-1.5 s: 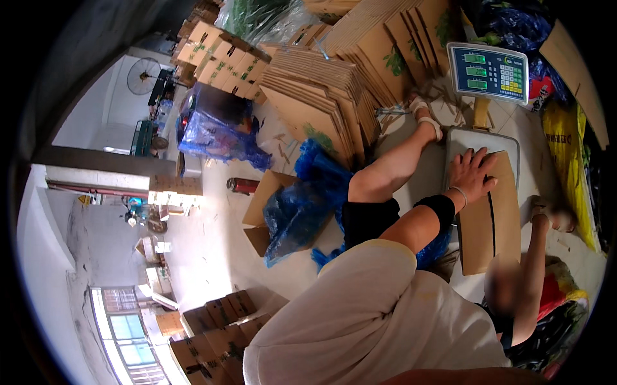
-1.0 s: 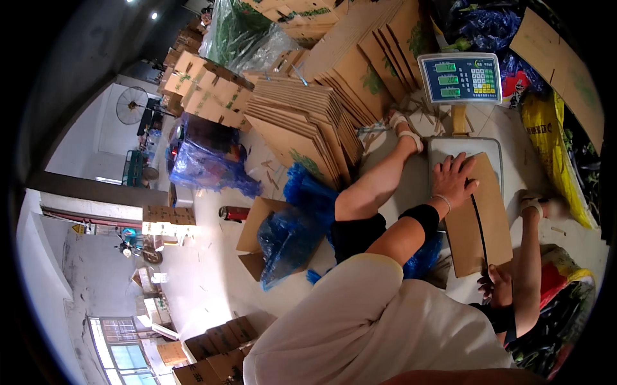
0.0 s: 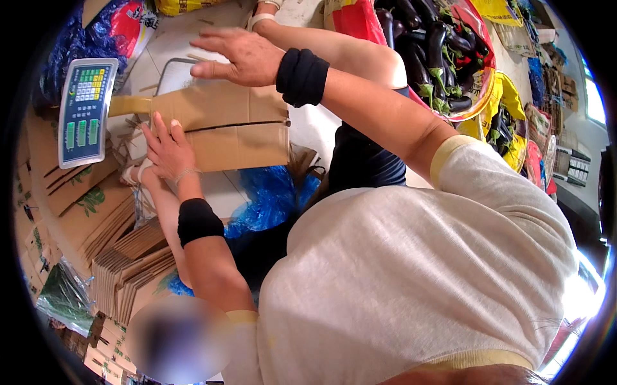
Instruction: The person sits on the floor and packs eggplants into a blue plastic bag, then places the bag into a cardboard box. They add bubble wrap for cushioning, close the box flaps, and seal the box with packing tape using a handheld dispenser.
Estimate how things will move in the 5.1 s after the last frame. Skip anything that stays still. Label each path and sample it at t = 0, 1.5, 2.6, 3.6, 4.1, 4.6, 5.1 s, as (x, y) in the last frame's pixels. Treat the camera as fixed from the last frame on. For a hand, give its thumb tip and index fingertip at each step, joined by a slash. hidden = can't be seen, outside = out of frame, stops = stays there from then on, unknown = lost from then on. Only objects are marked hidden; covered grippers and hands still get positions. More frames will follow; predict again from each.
packed brown cardboard box: (222, 127) (221, 127) (224, 129) (234, 123) (232, 126) (231, 130) (225, 130)
yellow handheld tape dispenser: hidden hidden hidden (351, 9) (244, 43) (202, 85) (218, 111)
left hand: (175, 122)/(156, 113) (192, 122)/(176, 110) (184, 131)/(168, 118) (195, 117)/(182, 104) (202, 118)/(185, 106) (199, 113)/(172, 108) (163, 159)/(173, 142)
right hand: (196, 76)/(195, 41) (268, 81)/(260, 60) (341, 85)/(337, 80) (355, 3)/outside (230, 49)/(238, 16) (214, 146)/(195, 62) (236, 164)/(211, 101)

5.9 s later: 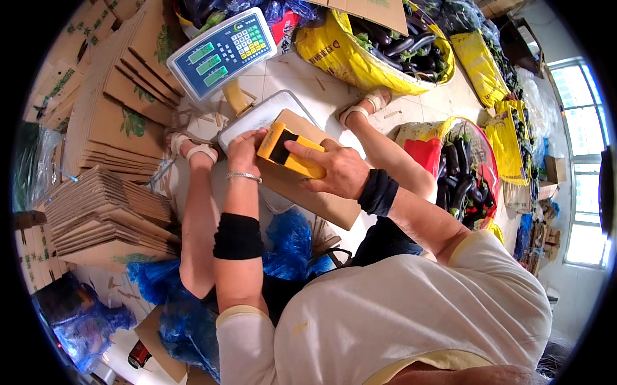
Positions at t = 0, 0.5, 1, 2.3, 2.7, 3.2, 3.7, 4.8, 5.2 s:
packed brown cardboard box: (308, 171) (308, 171) (307, 172) (289, 145) (282, 137) (279, 137) (335, 166) (297, 160) (306, 161)
yellow handheld tape dispenser: (292, 151) (309, 158) (309, 158) (332, 178) (337, 191) (323, 185) (342, 210) (336, 190) (379, 182)
left hand: (262, 127)/(266, 127) (221, 123)/(224, 127) (246, 135)/(246, 136) (261, 109)/(257, 95) (266, 115)/(261, 99) (230, 100)/(197, 104) (281, 133)/(256, 129) (226, 160)/(222, 165) (243, 196)/(263, 182)
right hand: (307, 188)/(291, 143) (321, 191)/(307, 151) (317, 191)/(306, 151) (338, 205)/(331, 173) (341, 208)/(334, 187) (329, 205)/(325, 190) (342, 222)/(350, 207) (337, 210)/(348, 197) (379, 199)/(388, 178)

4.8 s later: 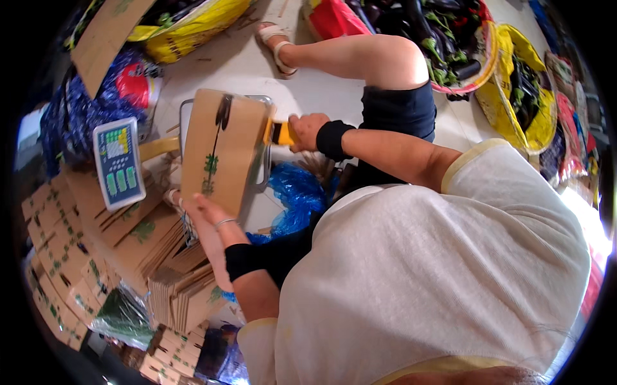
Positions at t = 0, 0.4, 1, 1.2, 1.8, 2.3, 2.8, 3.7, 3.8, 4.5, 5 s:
packed brown cardboard box: (222, 152) (224, 149) (221, 147) (221, 147) (221, 147) (221, 147) (244, 141) (229, 164) (226, 166) (222, 163) (214, 170)
yellow handheld tape dispenser: (280, 133) (290, 104) (277, 164) (278, 187) (302, 184) (279, 164) (286, 137) (217, 173) (210, 176) (232, 172) (281, 147)
left hand: (195, 192)/(202, 189) (226, 200)/(233, 173) (271, 179)/(290, 168) (258, 192)/(273, 178) (273, 187)/(279, 178) (242, 154)/(247, 156) (207, 157)/(210, 157) (187, 155)/(189, 149) (181, 155)/(190, 145) (189, 153)/(200, 163) (188, 158)/(202, 167)
right hand: (295, 148)/(298, 126) (300, 123)/(299, 88) (291, 180)/(278, 143) (306, 197)/(280, 166) (329, 192)/(304, 167) (308, 179)/(286, 149) (306, 152)/(295, 124) (236, 190)/(227, 158) (226, 189)/(219, 158) (259, 184)/(222, 155) (303, 155)/(271, 134)

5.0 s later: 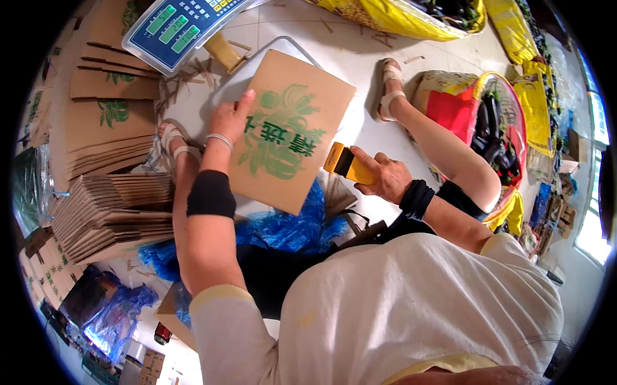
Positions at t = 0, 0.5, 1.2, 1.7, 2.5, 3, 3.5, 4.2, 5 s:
packed brown cardboard box: (286, 132) (302, 131) (295, 111) (261, 94) (261, 95) (260, 95) (254, 92) (259, 95) (283, 84)
yellow handheld tape dispenser: (350, 166) (354, 170) (284, 114) (250, 97) (331, 149) (341, 141) (349, 97) (359, 32) (359, 32)
left hand: (252, 91)/(242, 111) (257, 97)/(254, 113) (199, 79)/(194, 77) (273, 136)/(230, 104) (270, 143)/(230, 107) (268, 140)/(228, 105) (184, 150)/(181, 142) (205, 137)/(225, 117) (229, 137)/(247, 118)
right hand: (362, 188)/(355, 149) (365, 190)/(359, 151) (290, 140)/(294, 99) (258, 123)/(264, 80) (335, 166)/(333, 133) (320, 140)/(339, 133) (314, 22)/(324, 15) (251, 135)/(255, 84) (322, 25)/(318, 33)

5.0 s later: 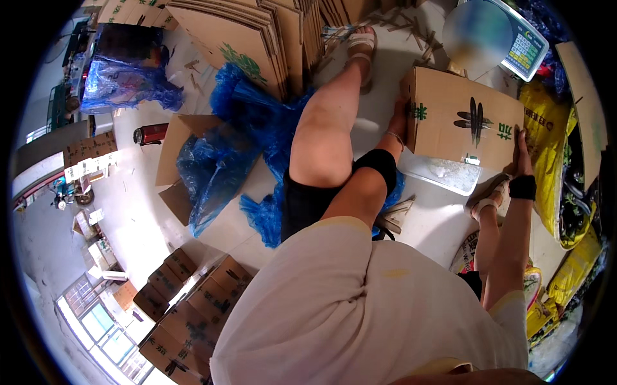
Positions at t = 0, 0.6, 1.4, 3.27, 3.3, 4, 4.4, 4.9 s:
packed brown cardboard box: (465, 120) (391, 122) (174, 262) hidden hidden hidden hidden hidden
left hand: (399, 96)/(417, 102) (323, 103)/(355, 95) (198, 240)/(198, 226) (499, 91)/(495, 37) (533, 121)/(534, 68) (447, 214)/(474, 190) (454, 218)/(481, 195) (452, 240)/(485, 215)

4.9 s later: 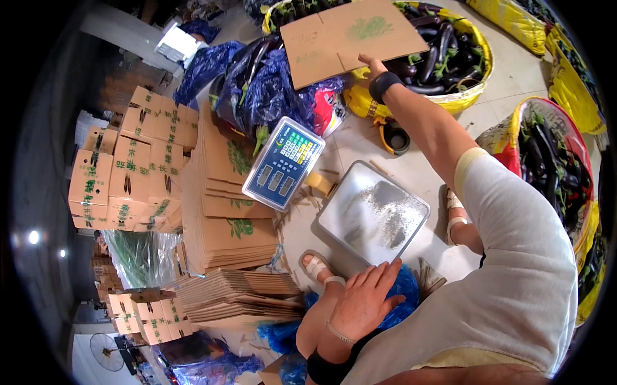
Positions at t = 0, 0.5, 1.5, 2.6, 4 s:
empty foldable cardboard carton with green print: (349, 40) (367, 39) (382, 291) (405, 292) (389, 255)
left hand: (400, 297)/(396, 262) (397, 284)/(391, 251) (297, 204)/(272, 209) (285, 213)/(283, 217) (331, 225)/(326, 216)
right hand: (361, 53)/(361, 61) (387, 34)/(390, 36) (389, 305)/(374, 249) (431, 292)/(425, 257) (395, 204)/(402, 195)

